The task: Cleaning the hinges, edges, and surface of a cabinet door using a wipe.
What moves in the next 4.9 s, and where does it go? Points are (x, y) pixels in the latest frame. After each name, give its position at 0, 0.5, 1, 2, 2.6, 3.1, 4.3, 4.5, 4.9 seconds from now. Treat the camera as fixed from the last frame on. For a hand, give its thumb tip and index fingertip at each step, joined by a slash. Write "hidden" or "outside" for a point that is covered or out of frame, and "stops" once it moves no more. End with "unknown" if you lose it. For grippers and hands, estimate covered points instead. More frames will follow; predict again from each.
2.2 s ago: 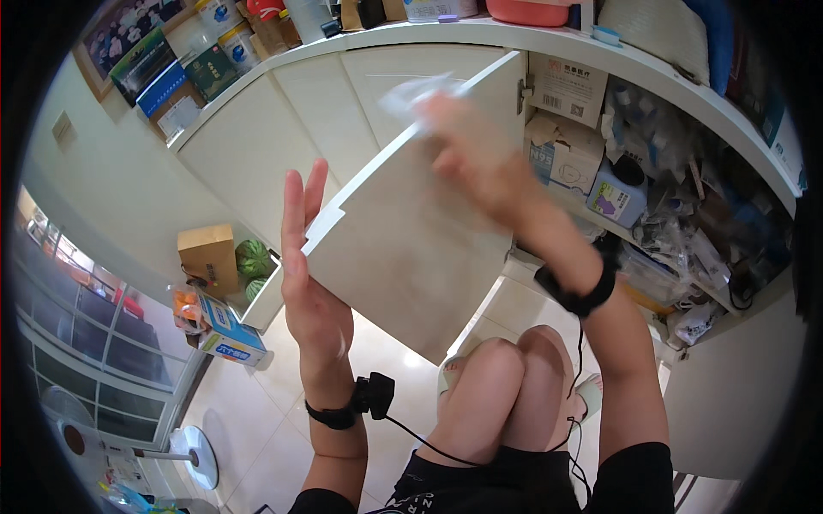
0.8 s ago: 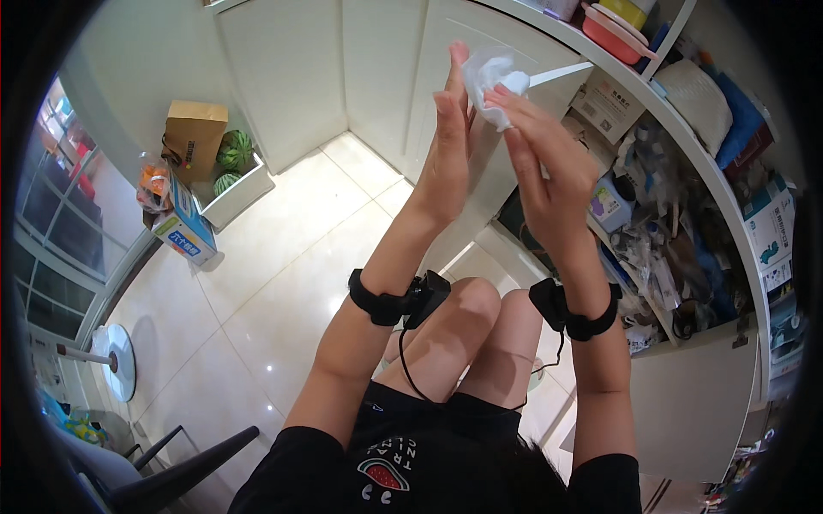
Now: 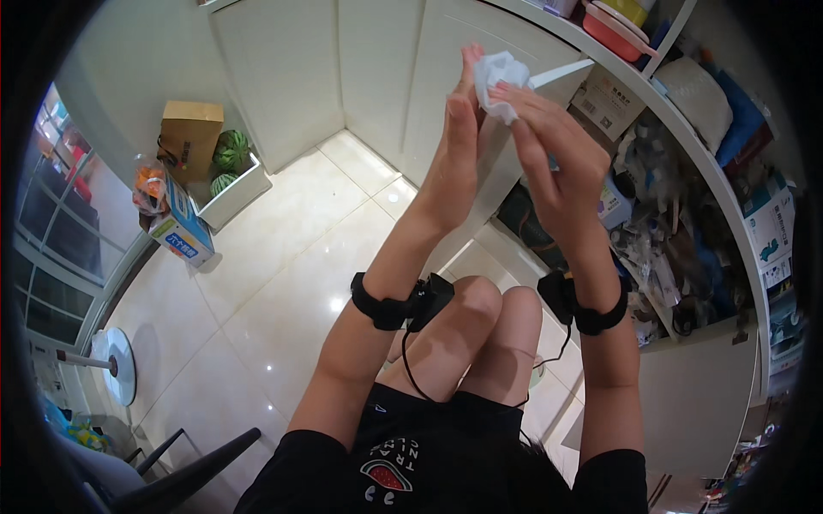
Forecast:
white wipe: (499, 84) (513, 70) (501, 84) (585, 53) (475, 123) (464, 144) hidden hidden (514, 148)
white cabinet door: (508, 161) (502, 163) (496, 165) (485, 150) (484, 129) (473, 144) (471, 155) stops
right hand: (518, 113)/(509, 93) (540, 102)/(530, 81) (522, 119)/(510, 98) (592, 66)/(590, 60) (460, 180)/(451, 149) (451, 191)/(445, 167) unknown

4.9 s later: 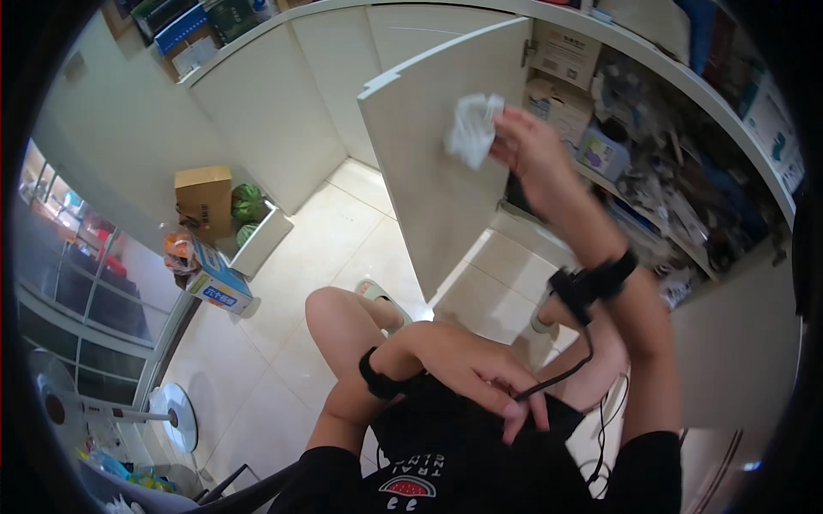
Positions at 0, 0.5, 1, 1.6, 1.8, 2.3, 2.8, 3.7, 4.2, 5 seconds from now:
white wipe: (473, 128) (425, 150) (431, 147) (527, 43) (434, 73) (497, 31) (471, 96) (429, 201) (436, 233) (522, 53)
white cabinet door: (444, 154) (444, 154) (433, 129) (417, 140) (440, 127) (418, 138) (394, 142) (403, 149) (442, 126) (440, 190)
left hand: (506, 426)/(532, 433) (363, 75)/(374, 66) (342, 74)/(373, 76) (390, 85)/(366, 79) (392, 85)/(361, 80) (374, 86)/(355, 82) (319, 75)/(350, 65) (345, 78)/(378, 62) (360, 93)/(383, 80) (425, 216)/(402, 164)
right hand: (500, 113)/(491, 108) (417, 179)/(415, 154) (410, 184)/(405, 154) (500, 53)/(514, 42) (422, 135)/(418, 78) (452, 78)/(459, 40) (454, 91)/(461, 66) (412, 244)/(412, 200) (420, 271)/(426, 241) (545, 80)/(542, 56)

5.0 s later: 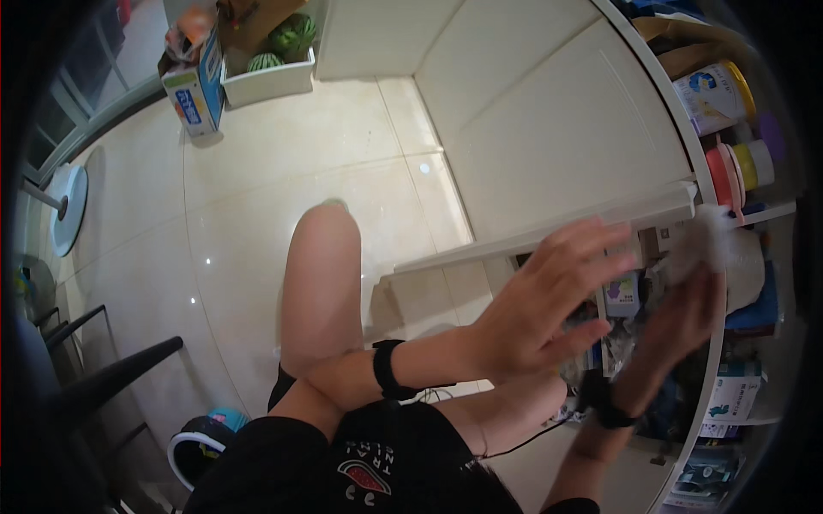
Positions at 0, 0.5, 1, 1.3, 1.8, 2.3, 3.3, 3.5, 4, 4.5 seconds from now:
white wipe: (701, 238) (740, 210) (785, 169) (666, 231) (490, 244) (519, 249) (519, 244) (578, 227) (660, 206) (661, 221)
white cabinet door: (547, 234) (547, 234) (547, 234) (547, 234) (604, 205) (600, 211) (607, 207) (611, 205) (609, 216) (588, 232)
left hand: (607, 327)/(624, 254) (608, 502)/(626, 493) (505, 509)/outside (512, 317)/(503, 319) (569, 197)/(578, 178) (559, 183)/(579, 191) (553, 180)/(577, 182) (542, 185)/(572, 195) (563, 198)/(590, 200) (571, 217)/(600, 206)

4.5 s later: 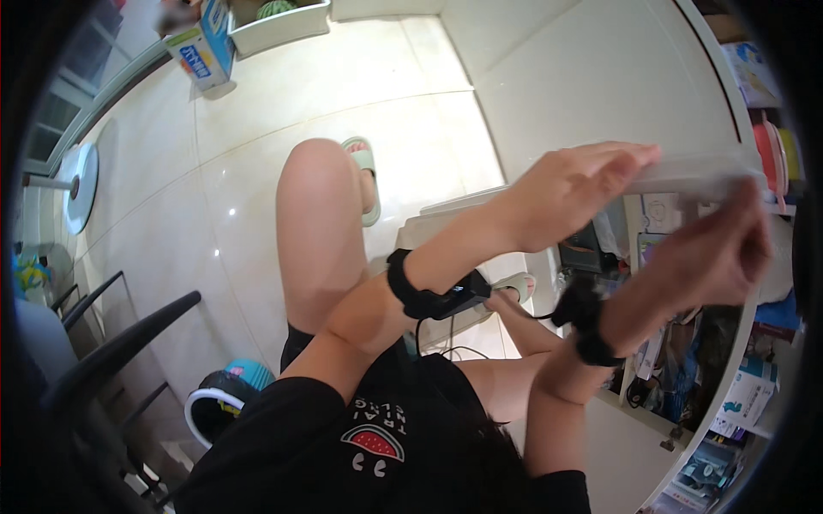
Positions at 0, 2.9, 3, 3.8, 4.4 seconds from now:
white wipe: (714, 180) (573, 204) (581, 195) (584, 180) (696, 155)
white cabinet door: (630, 180) (612, 151) (608, 145) (587, 139) (575, 151)
left hand: (622, 154)/(647, 150) (607, 135)/(619, 129) (608, 136)/(619, 129) (615, 130)/(617, 121) (610, 135)/(614, 122)
right hand: (743, 178)/(741, 195) (602, 180)/(608, 186) (610, 175)/(616, 182) (611, 167)/(619, 173) (705, 153)/(713, 162)

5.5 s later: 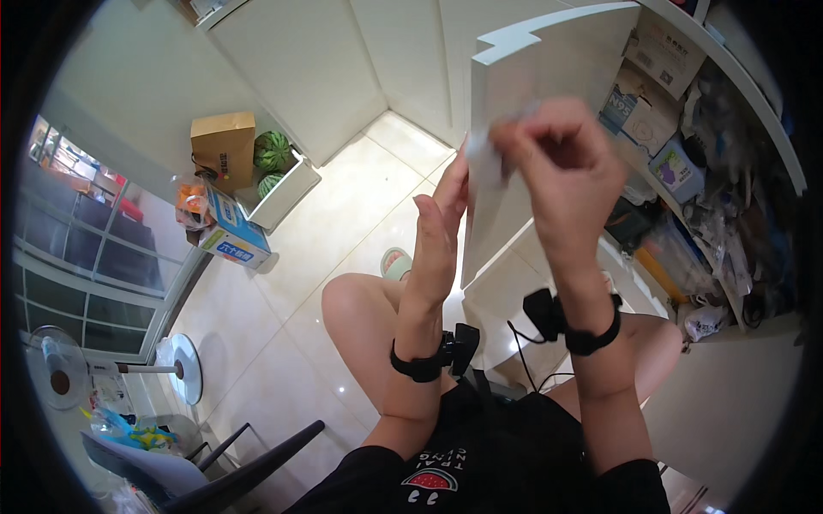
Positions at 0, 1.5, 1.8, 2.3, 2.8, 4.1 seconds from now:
white wipe: (491, 152) (493, 131) (491, 174) (502, 183) (511, 163) (498, 151)
white cabinet door: (534, 116) (525, 152) (540, 121) (547, 121) (542, 119) (520, 132)
right hand: (502, 135)/(517, 134) (500, 102)/(520, 98) (501, 140)/(516, 139) (504, 157)/(521, 161) (517, 124)/(527, 122) (504, 129)/(513, 128)

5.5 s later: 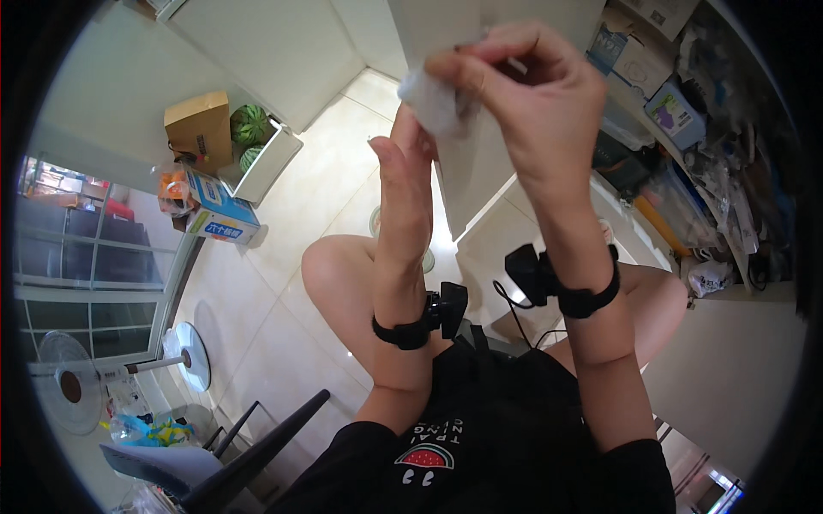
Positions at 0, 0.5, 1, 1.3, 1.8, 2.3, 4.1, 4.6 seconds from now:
white wipe: (437, 99) (439, 90) (447, 67) (461, 136) (462, 123) (488, 95) hidden hidden
white cabinet door: (482, 90) (483, 106) (484, 96) (484, 82) (481, 78) (491, 71) (482, 78) hidden
left hand: (361, 138)/(446, 77) (355, 138)/(437, 69) (367, 136)/(448, 74) (365, 140)/(435, 76) (367, 138)/(435, 75) (373, 152)/(444, 81) (306, 117)/(307, 91) unknown
right hand: (445, 78)/(470, 66) (445, 72)/(466, 64) (461, 49)/(485, 47) (464, 110)/(480, 107) (469, 93)/(481, 93) (493, 52)/(506, 56) (392, 51)/(418, 56) unknown

